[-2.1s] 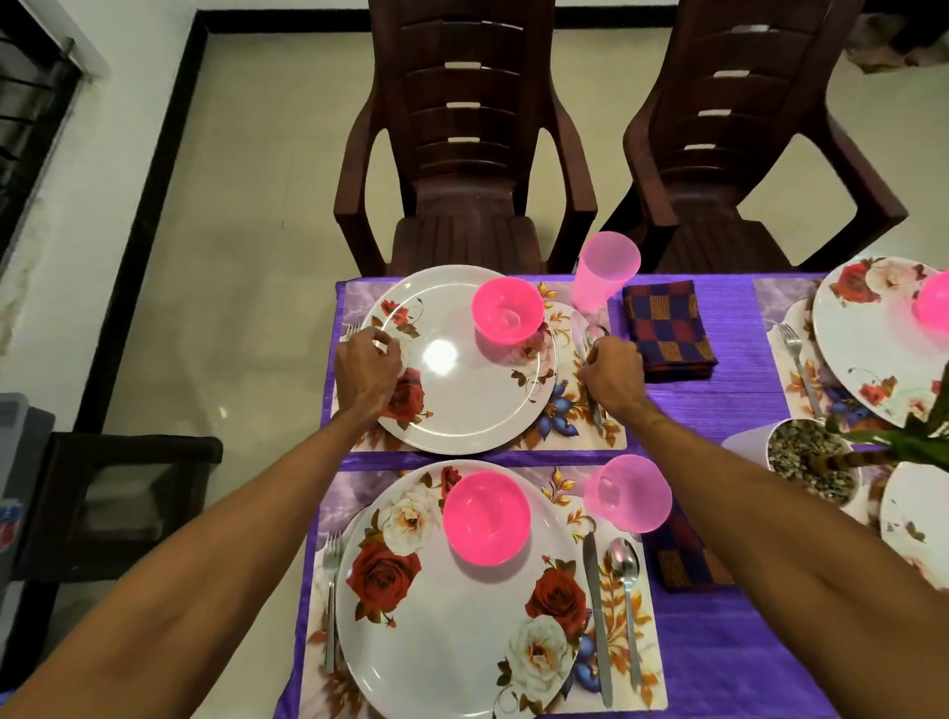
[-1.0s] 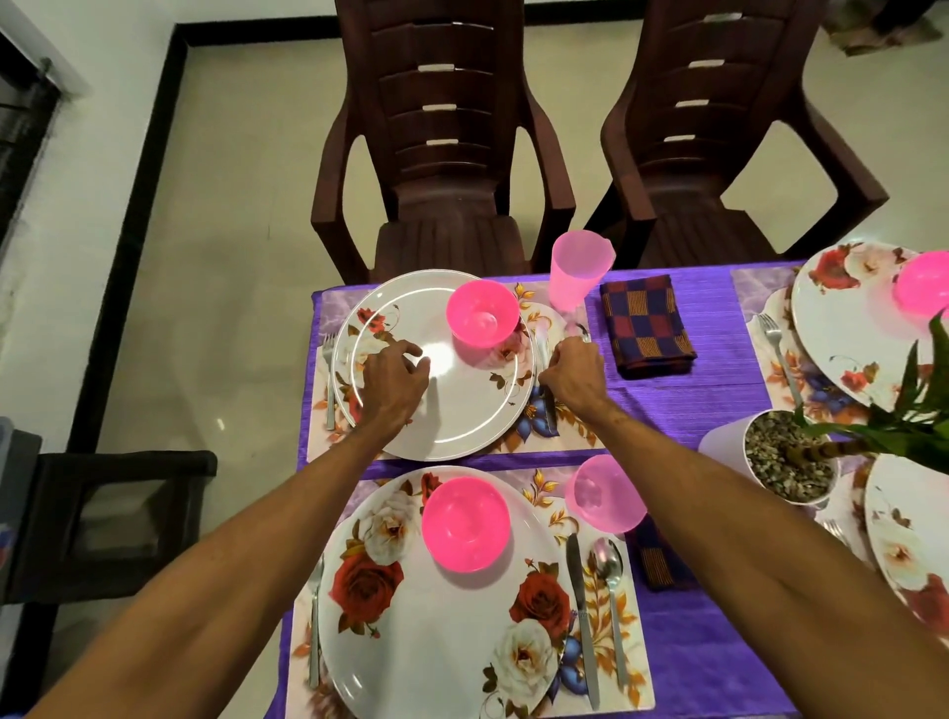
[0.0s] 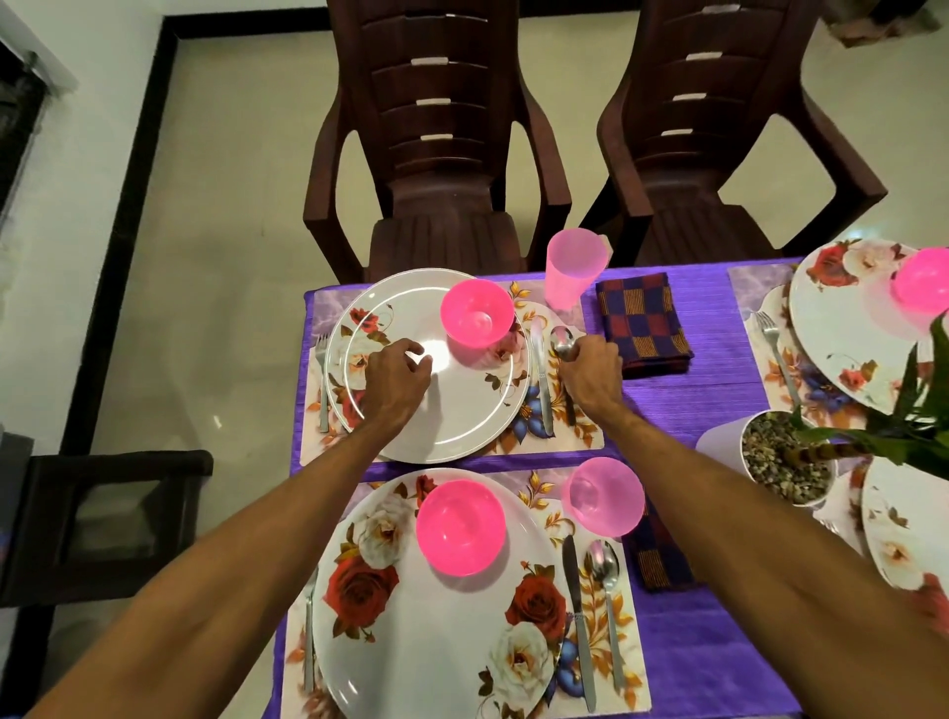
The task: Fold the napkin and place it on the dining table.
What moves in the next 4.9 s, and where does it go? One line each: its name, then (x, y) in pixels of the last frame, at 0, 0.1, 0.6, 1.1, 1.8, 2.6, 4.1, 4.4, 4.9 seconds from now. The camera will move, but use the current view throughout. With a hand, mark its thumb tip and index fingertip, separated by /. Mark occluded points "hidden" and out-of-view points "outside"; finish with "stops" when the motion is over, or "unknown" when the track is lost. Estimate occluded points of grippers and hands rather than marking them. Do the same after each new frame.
checkered cloth napkin: (644, 322) (644, 322) (644, 322) (644, 322) (641, 313) (617, 327) (622, 308) (614, 316) (614, 316)
left hand: (429, 355)/(417, 348) (429, 354)/(417, 347) (426, 347)/(415, 339) (417, 347)/(405, 338) (432, 354)/(420, 345) (451, 361)/(442, 355) (455, 366)/(445, 359) (477, 373)/(464, 362) (577, 454)/(567, 429)
right hand: (566, 362)/(566, 363) (565, 363)/(566, 363) (549, 296)/(610, 255) (533, 285)/(591, 241) (612, 350)/(621, 319) (589, 370)/(595, 335) (601, 366)/(614, 338) (619, 369)/(626, 344) (646, 481)/(652, 440)

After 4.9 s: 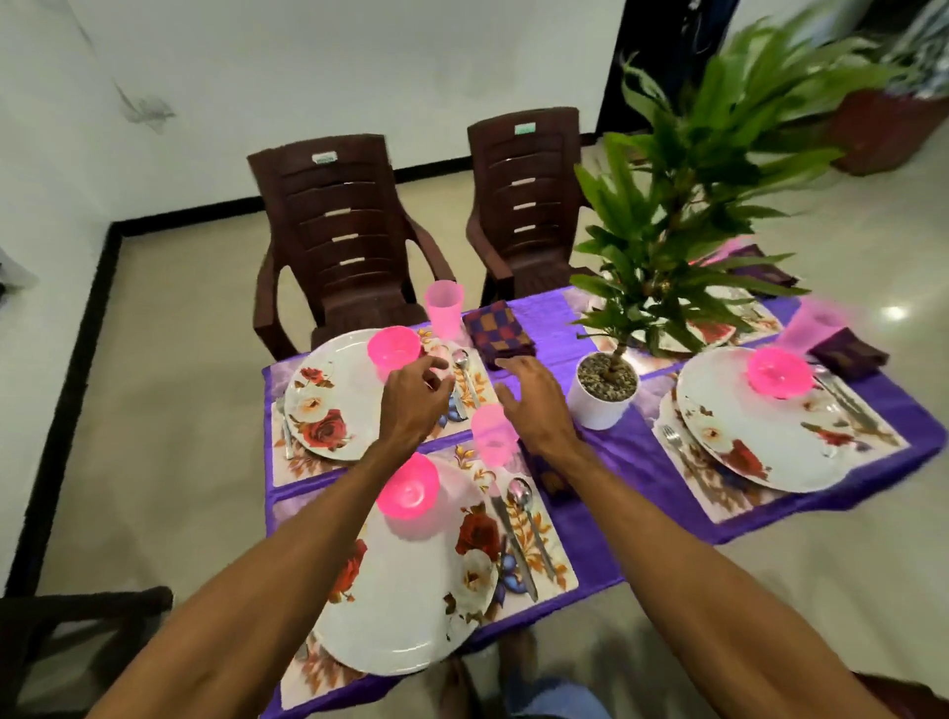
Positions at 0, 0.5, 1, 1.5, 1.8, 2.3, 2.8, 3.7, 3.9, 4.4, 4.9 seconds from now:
steel table knife: (841, 400) (841, 400) (841, 400) (841, 400) (841, 400) (841, 400) (841, 400) (841, 400) (841, 400) (841, 400) (827, 385)
left hand: (452, 374)/(446, 365) (627, 425)/(626, 416) (712, 432)/(703, 424) (697, 426)/(692, 420) (723, 416)/(720, 411) (702, 460)/(692, 458) (684, 468)/(671, 466) (692, 477)/(682, 470) (687, 477)/(681, 470) (695, 459)/(687, 460) (681, 451)/(676, 451)
right hand: (500, 385)/(500, 364) (673, 432)/(671, 412) (778, 429)/(776, 418) (796, 410)/(791, 401) (814, 392)/(803, 384) (843, 415)/(839, 390) (844, 425)/(836, 397) (840, 428)/(833, 406) stops

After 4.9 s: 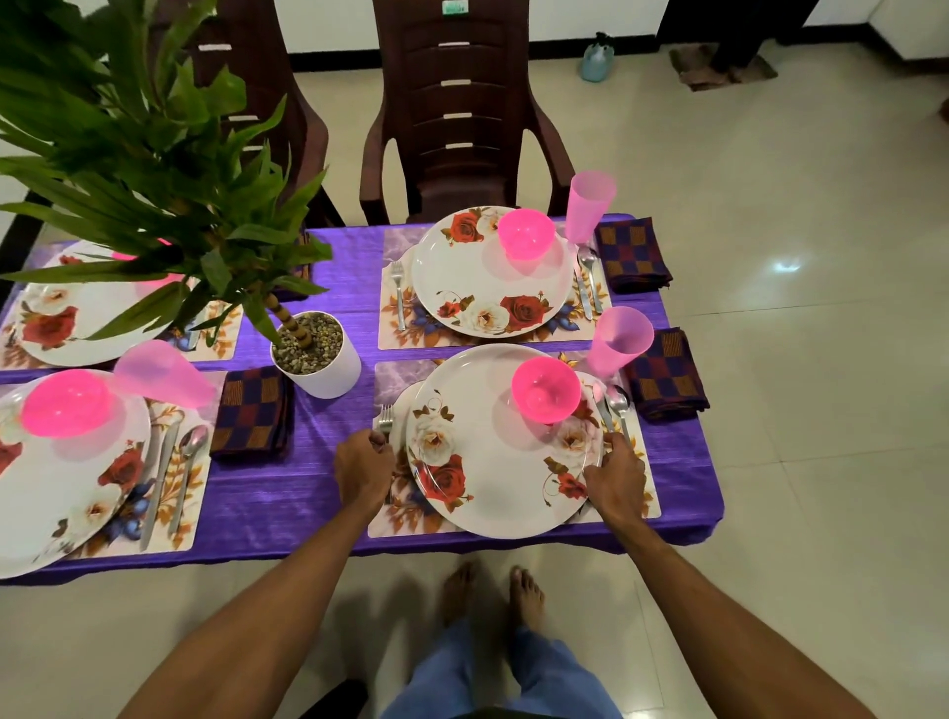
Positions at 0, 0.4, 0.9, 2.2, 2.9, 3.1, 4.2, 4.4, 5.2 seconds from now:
steel fork: (383, 437) (381, 432) (384, 431) (419, 443) stops
steel table knife: (603, 417) (604, 416) (605, 418) (602, 421) (606, 455) stops
steel spoon: (618, 408) (618, 408) (618, 408) (618, 408) (625, 414) (624, 415) (630, 433) stops
left hand: (386, 445)/(383, 443) (385, 446)/(382, 444) (384, 445)/(381, 443) (505, 435)/(504, 426) (505, 437)/(503, 427) (501, 439)/(500, 429) (500, 420)/(498, 408) (496, 411)/(494, 399) (506, 396)/(494, 384)
right hand: (586, 465)/(600, 440) (578, 466)/(593, 437) (577, 469)/(588, 442) (588, 451)/(596, 430) (632, 438)/(635, 429) (627, 437)/(630, 424) (604, 370)/(661, 336) (589, 355)/(650, 308) (602, 357)/(675, 312)

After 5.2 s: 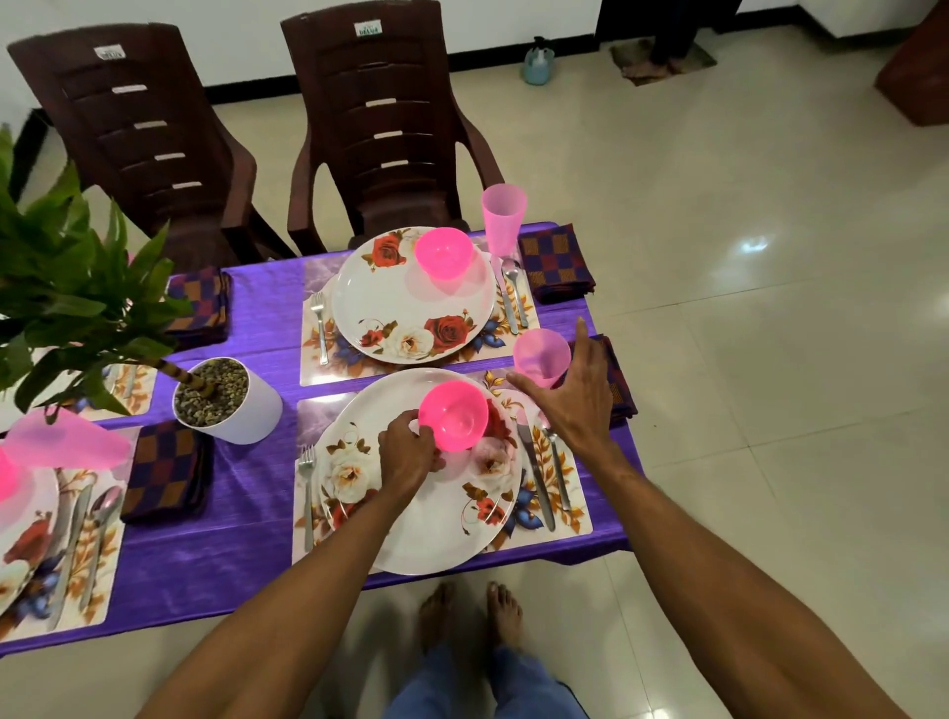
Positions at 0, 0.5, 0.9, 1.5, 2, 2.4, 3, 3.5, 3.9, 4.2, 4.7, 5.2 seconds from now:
checkered cloth napkin: (615, 379) (588, 373) (592, 376) (590, 381) (587, 383) (585, 385) (581, 396) stops
left hand: (426, 425)/(417, 412) (420, 393)/(401, 397) (413, 370)/(401, 370) (420, 383)/(401, 379) (422, 390)/(404, 385) (417, 395)/(402, 388) (432, 392)/(423, 386) (430, 349)/(425, 341) (348, 328)/(348, 329) (307, 344)/(302, 341) (307, 347)/(300, 359) (309, 350)/(298, 360)
right hand: (508, 378)/(582, 324) (600, 373)/(608, 361) (584, 408)/(592, 380) (581, 413)/(591, 387) (578, 419)/(588, 388) (574, 420)/(587, 388) (585, 403)/(592, 382) (571, 326)/(567, 303) (517, 288)/(517, 275) (525, 302)/(528, 302) (533, 297)/(533, 302) (535, 297)/(534, 303)

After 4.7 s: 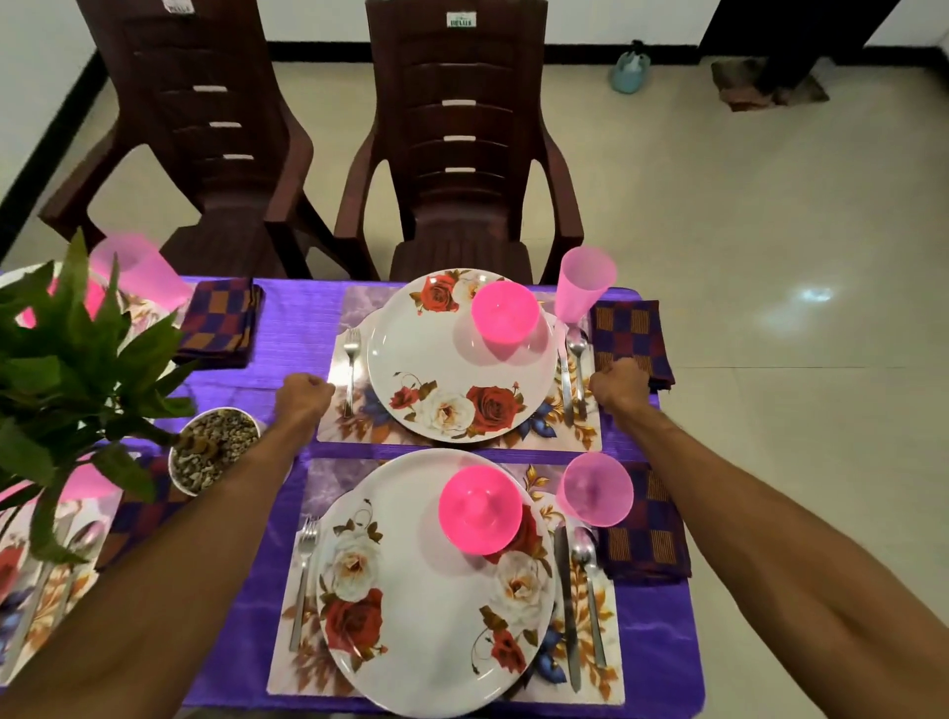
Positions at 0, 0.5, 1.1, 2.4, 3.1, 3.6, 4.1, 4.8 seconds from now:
steel fork: (350, 366) (350, 366) (350, 366) (348, 353) (340, 352) (338, 354) (337, 352) (351, 363)
steel table knife: (565, 381) (565, 381) (565, 381) hidden (552, 332) (546, 334) (545, 336) (562, 377)
left hand: (332, 390)/(323, 404) (335, 391)/(321, 400) (314, 392)/(313, 409) (343, 389)/(340, 377) (333, 394)/(341, 379) (328, 396)/(340, 381) (332, 393)/(335, 381) (385, 364)/(381, 352)
right hand: (598, 384)/(597, 390) (601, 384)/(598, 390) (595, 376)/(593, 381) (533, 379)/(550, 347) (530, 389)/(546, 350) (527, 388)/(545, 351) (524, 391)/(544, 354) (572, 391)/(564, 372)

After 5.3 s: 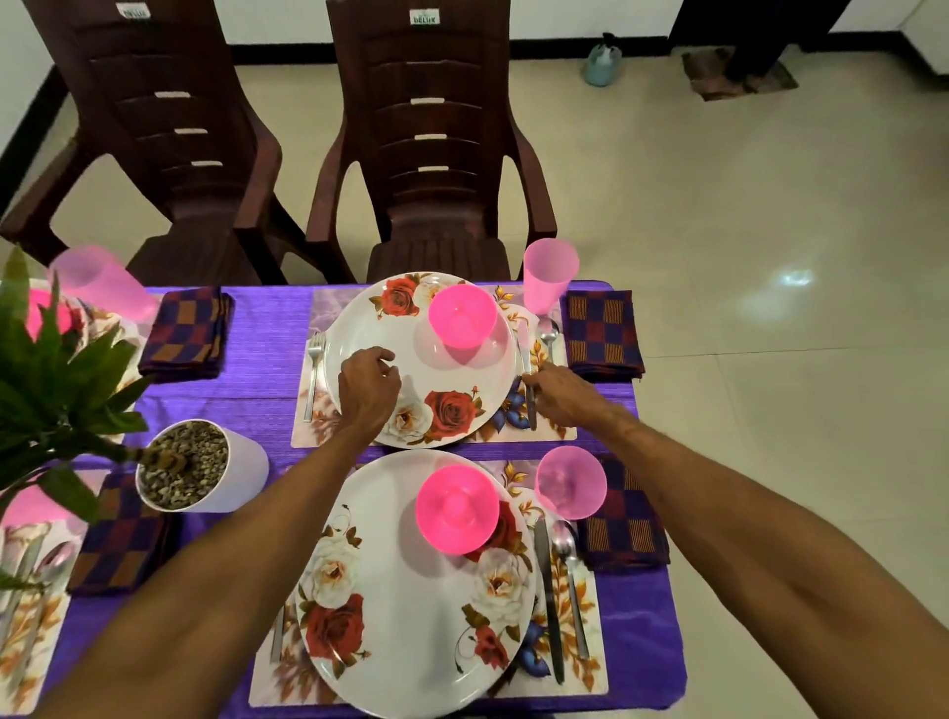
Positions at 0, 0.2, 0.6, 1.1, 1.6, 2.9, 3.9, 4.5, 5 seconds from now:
steel spoon: (549, 338) (549, 338) (549, 338) (551, 351) (549, 342) (545, 350) (548, 358) stops
left hand: (393, 368)/(389, 356) (409, 373)/(407, 360) (415, 376)/(416, 363) (421, 373)/(420, 360) (424, 381)/(426, 369) (434, 370)/(434, 359) (421, 353)/(421, 344) (425, 351)/(424, 341) (448, 359)/(450, 350)
right hand: (534, 394)/(528, 388) (533, 393)/(525, 383) (530, 398)/(529, 379) (566, 371)/(557, 364) (559, 376)/(550, 371) (550, 391)/(549, 392) (516, 283)/(549, 234) (570, 264)/(599, 253) (568, 365)/(586, 326)

